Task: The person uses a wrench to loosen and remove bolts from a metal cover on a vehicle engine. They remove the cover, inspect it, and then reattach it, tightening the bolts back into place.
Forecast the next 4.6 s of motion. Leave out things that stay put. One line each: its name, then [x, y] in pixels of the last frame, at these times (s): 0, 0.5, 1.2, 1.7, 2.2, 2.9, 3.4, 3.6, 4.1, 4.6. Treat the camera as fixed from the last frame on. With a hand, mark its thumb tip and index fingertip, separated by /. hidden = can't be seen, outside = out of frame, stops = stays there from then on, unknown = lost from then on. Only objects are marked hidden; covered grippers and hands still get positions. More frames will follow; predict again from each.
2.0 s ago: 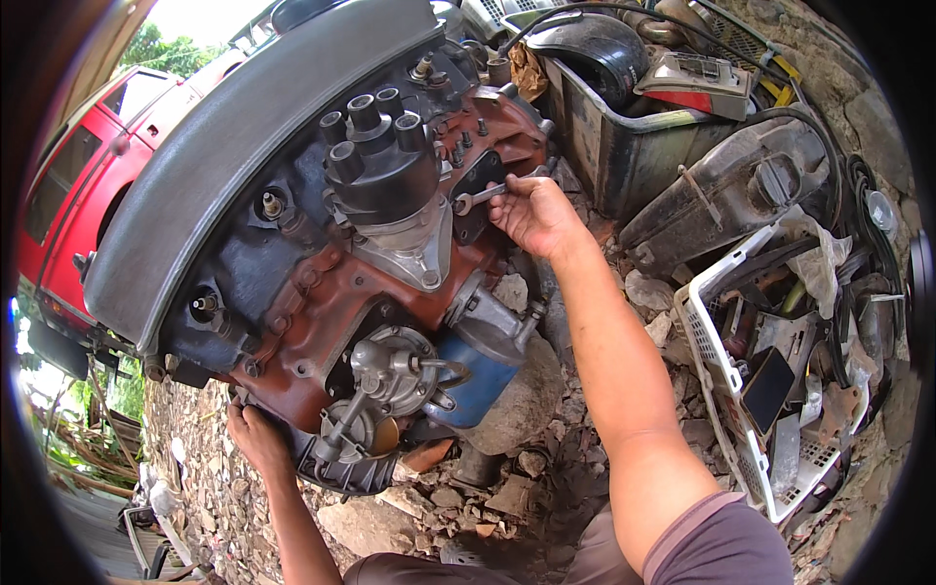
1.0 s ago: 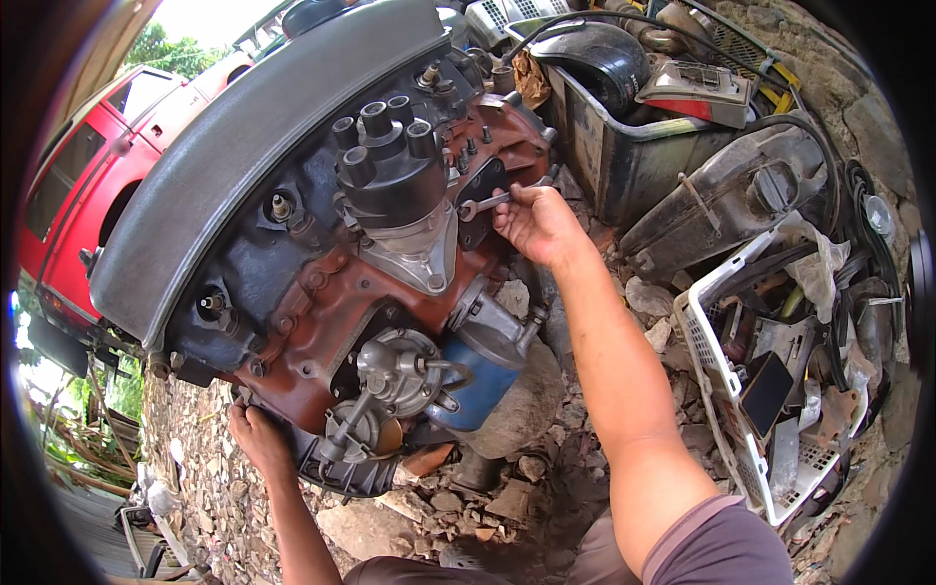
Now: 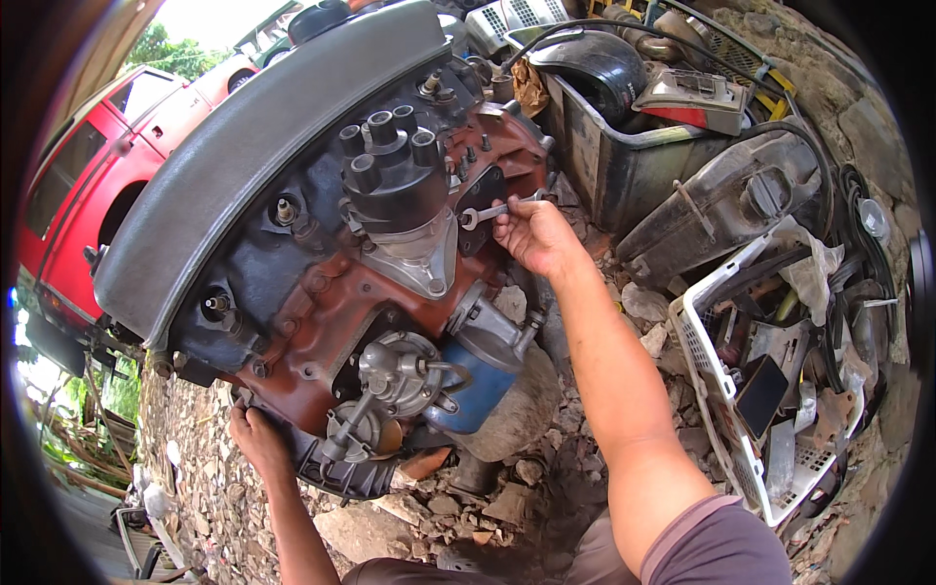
silver open-end wrench: [505, 208] [493, 159] [502, 210] [491, 149] [505, 208] [527, 175] [509, 197] [493, 160] [515, 196] [503, 164]
right hand: [509, 198]/[504, 200] [490, 180]/[488, 161] [506, 201]/[499, 201] [490, 162]/[484, 147] [509, 198]/[500, 199] [528, 163]/[521, 158] [514, 185]/[509, 183] [486, 181]/[481, 168] [521, 182]/[517, 181] [490, 179]/[487, 169]

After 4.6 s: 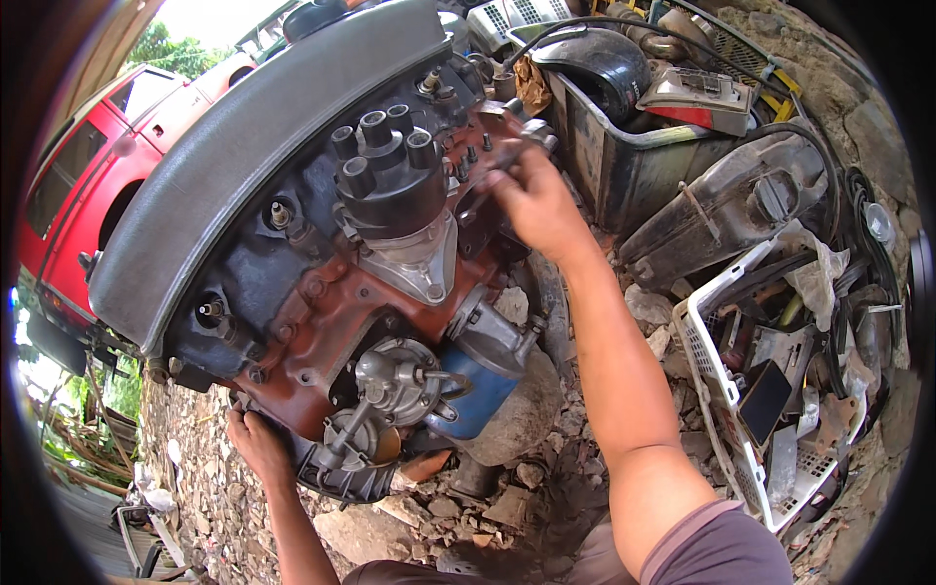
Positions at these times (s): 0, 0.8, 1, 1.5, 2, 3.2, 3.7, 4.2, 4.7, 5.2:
silver open-end wrench: [505, 164] [505, 235] [508, 234] [488, 218] [498, 222] [495, 228] [500, 249] [477, 234] [499, 238] [501, 231]
left hand: [254, 417]/[243, 406] [252, 415]/[242, 404] [252, 413]/[245, 404] [252, 411]/[243, 401] [254, 413]/[245, 403] [251, 423]/[231, 407] [235, 429]/[212, 421] [235, 428]/[220, 414] [234, 425]/[221, 411] [244, 431]/[227, 409]
right hand: [492, 179]/[488, 169] [463, 214]/[471, 227] [465, 220]/[472, 233] [465, 222]/[476, 222] [462, 219]/[477, 229] [462, 220]/[469, 235] [466, 217]/[471, 233] [465, 232]/[478, 214] [464, 216]/[473, 235] [468, 216]/[474, 233]

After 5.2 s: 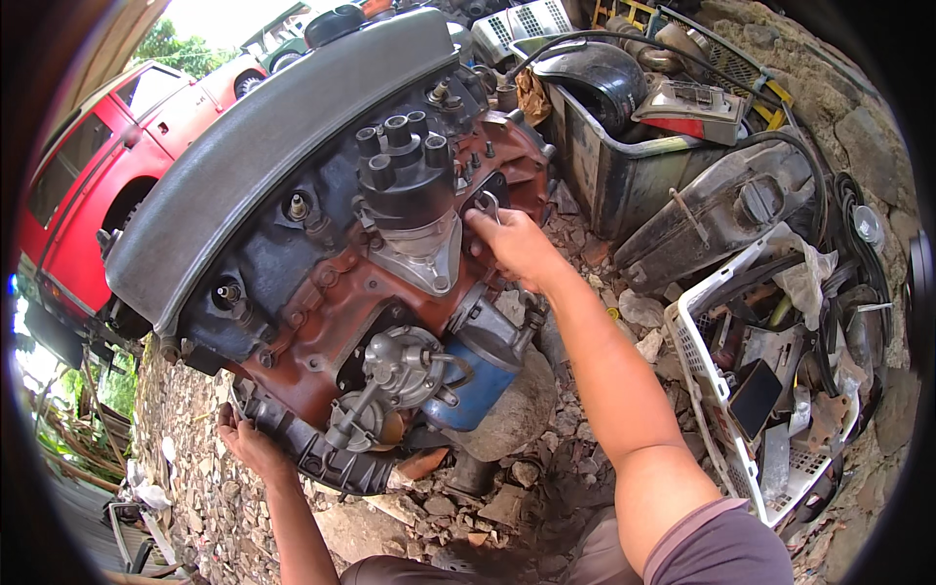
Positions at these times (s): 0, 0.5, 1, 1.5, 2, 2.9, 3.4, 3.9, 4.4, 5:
silver open-end wrench: [500, 234] [500, 244] [516, 249] [498, 229] [486, 233] [483, 228] [499, 227] [503, 246] [482, 226] [503, 245]
right hand: [470, 219]/[475, 235] [467, 222]/[473, 233] [481, 203]/[485, 229] [464, 220]/[473, 228] [484, 235]/[483, 213] [471, 228]/[482, 213] [461, 217]/[472, 225] [466, 218]/[472, 230] [473, 232]/[483, 214] [465, 221]/[474, 234]

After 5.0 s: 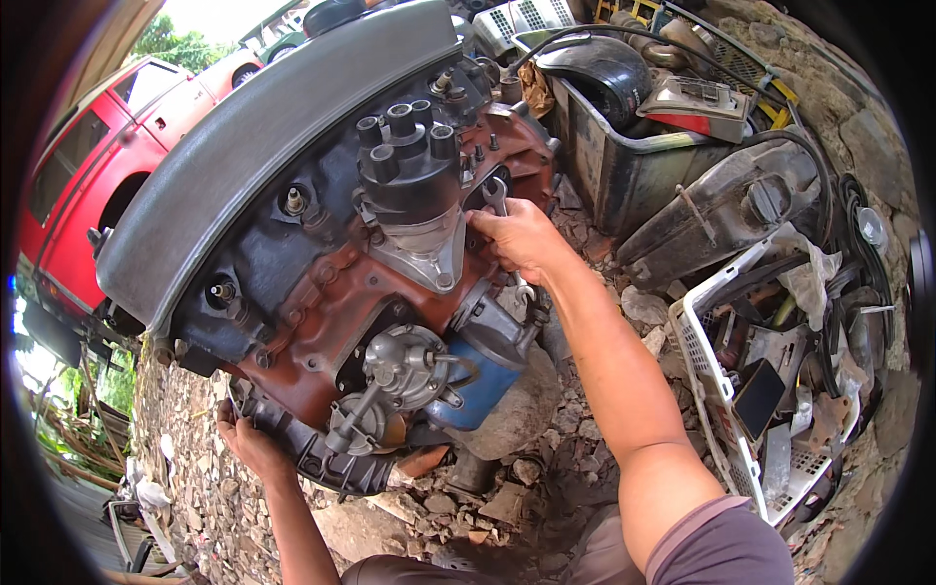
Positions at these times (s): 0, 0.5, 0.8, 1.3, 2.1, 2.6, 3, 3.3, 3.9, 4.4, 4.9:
silver open-end wrench: [509, 240] [503, 229] [494, 206] [502, 216] [490, 213] [498, 208] [508, 241] [487, 220] [489, 221] [505, 251] [496, 221]
right hand: [470, 215]/[479, 228] [474, 214]/[482, 232] [471, 212]/[482, 208] [470, 211]/[480, 215] [471, 212]/[484, 215] [470, 215]/[482, 214] [472, 218]/[482, 235] [473, 220]/[489, 213] [475, 225]/[489, 212] [473, 211]/[483, 226] [495, 226]/[496, 209]

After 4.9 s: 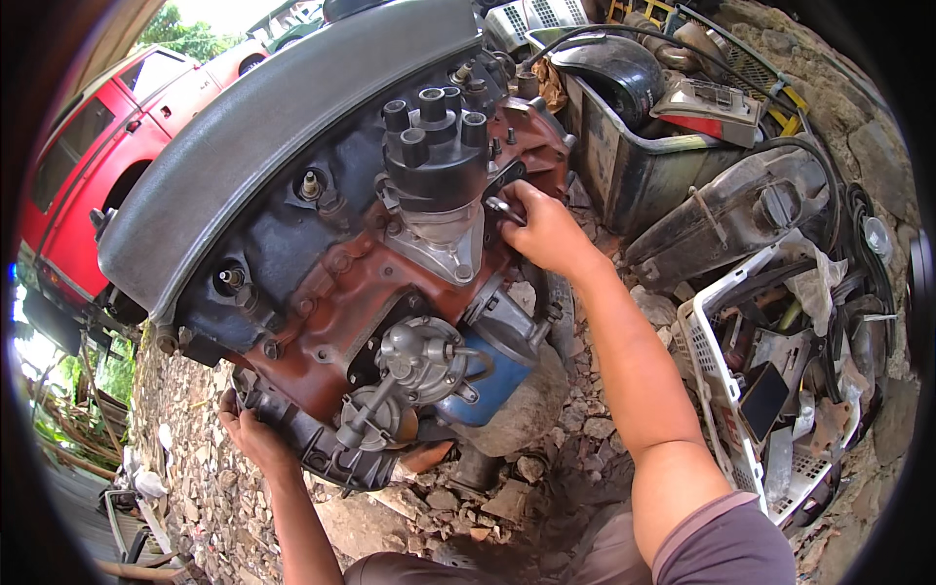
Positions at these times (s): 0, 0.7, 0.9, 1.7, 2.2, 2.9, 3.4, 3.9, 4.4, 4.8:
silver open-end wrench: [507, 215] [509, 211] [527, 238] [523, 249] [524, 249] [527, 255] [530, 251] [517, 254] [526, 253] [584, 236]
black metal cover plate: [506, 178] [506, 178] [506, 178] [504, 259] [507, 255] [508, 262] [517, 261] [521, 265] [532, 256] [559, 262]
small metal bolt: hidden hidden hidden hidden hidden hidden [503, 222] [489, 227] [498, 223] [560, 195]
left hand: [248, 413]/[231, 389] [246, 412]/[242, 393] [244, 414]/[229, 390] [249, 414]/[231, 391] [245, 413]/[229, 391] [242, 414]/[230, 390] [208, 513]/[214, 503] [519, 308]/[499, 272] [503, 277]/[473, 243] [518, 271]/[503, 262]
right hand: [506, 220]/[507, 203] [487, 211]/[499, 219] [490, 204]/[494, 224] [488, 228]/[493, 222] [499, 222]/[492, 217] [507, 224]/[500, 225] [521, 218]/[501, 216] [506, 214]/[495, 217] [515, 214]/[508, 215] [578, 190]/[566, 192]

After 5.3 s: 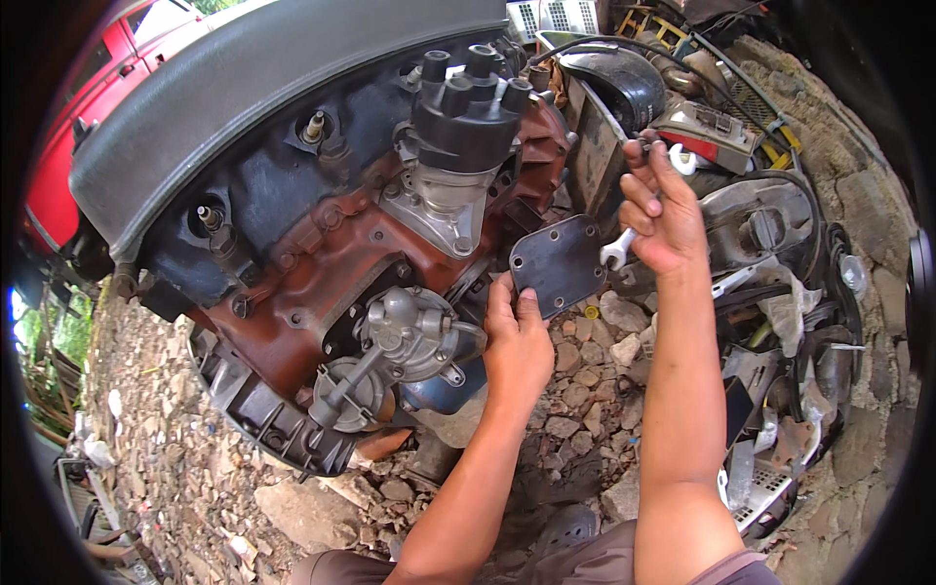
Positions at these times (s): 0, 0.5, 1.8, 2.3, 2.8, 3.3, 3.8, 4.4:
silver open-end wrench: [646, 209] [724, 236] [654, 298] [666, 289] [658, 286] [682, 279] [662, 276] [644, 280]
black metal cover plate: [557, 265] [609, 256] [613, 253] [593, 259] [586, 256] [574, 273] [577, 280] [586, 257]
small metal bolt: [645, 145] [715, 159] hidden [661, 217] [646, 216] [676, 216] [645, 224] hidden
left hand: [528, 288]/[525, 271] [585, 288]/[582, 271] [575, 310]/[573, 295] [578, 295]/[582, 288] [572, 291]/[575, 290] [560, 301]/[558, 292] [566, 301]/[560, 294] [554, 298]/[552, 279]
right hand: [666, 146]/[645, 137] [738, 156]/[717, 161] [655, 233]/[636, 226] [680, 212]/[669, 218] [669, 218]/[654, 209] [692, 213]/[685, 216] [658, 218]/[652, 217] [625, 221]/[612, 251]

